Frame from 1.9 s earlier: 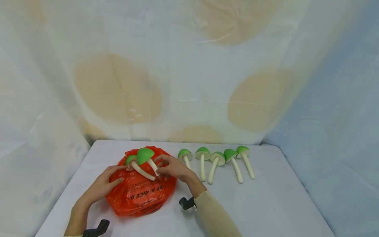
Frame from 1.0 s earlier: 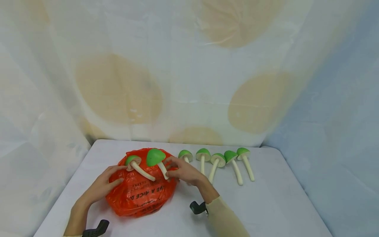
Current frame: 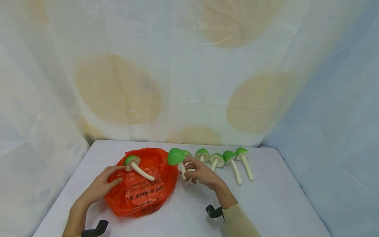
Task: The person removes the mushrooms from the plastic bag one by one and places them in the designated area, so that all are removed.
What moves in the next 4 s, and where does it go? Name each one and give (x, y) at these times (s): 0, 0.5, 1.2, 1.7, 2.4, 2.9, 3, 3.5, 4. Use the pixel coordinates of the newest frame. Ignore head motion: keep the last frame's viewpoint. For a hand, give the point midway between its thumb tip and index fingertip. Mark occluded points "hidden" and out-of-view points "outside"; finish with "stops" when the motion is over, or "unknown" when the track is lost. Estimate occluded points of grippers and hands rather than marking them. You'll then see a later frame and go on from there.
green-capped mushroom with short stem: hidden (191, 161) (206, 161) (217, 161) (236, 155) (245, 154) (247, 154) (254, 156) (260, 157)

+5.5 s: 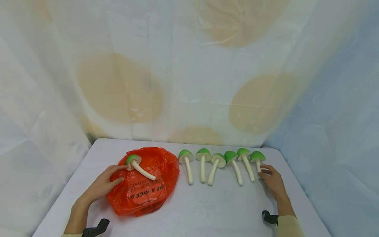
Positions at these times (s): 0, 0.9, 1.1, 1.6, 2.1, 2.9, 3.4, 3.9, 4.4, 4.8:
right hand: (260, 169) (260, 169) (260, 169) (261, 171) (259, 171) (262, 164) (247, 153) (220, 151) (188, 161) (172, 166)

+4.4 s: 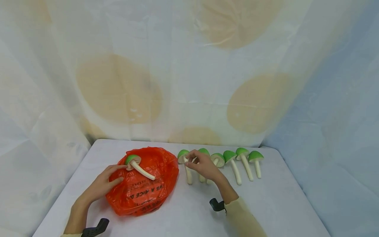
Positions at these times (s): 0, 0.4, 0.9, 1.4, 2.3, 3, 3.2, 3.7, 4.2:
right hand: (187, 161) (171, 165) (159, 171) (155, 172) (148, 176) (148, 177) (148, 177) (150, 173) (151, 173)

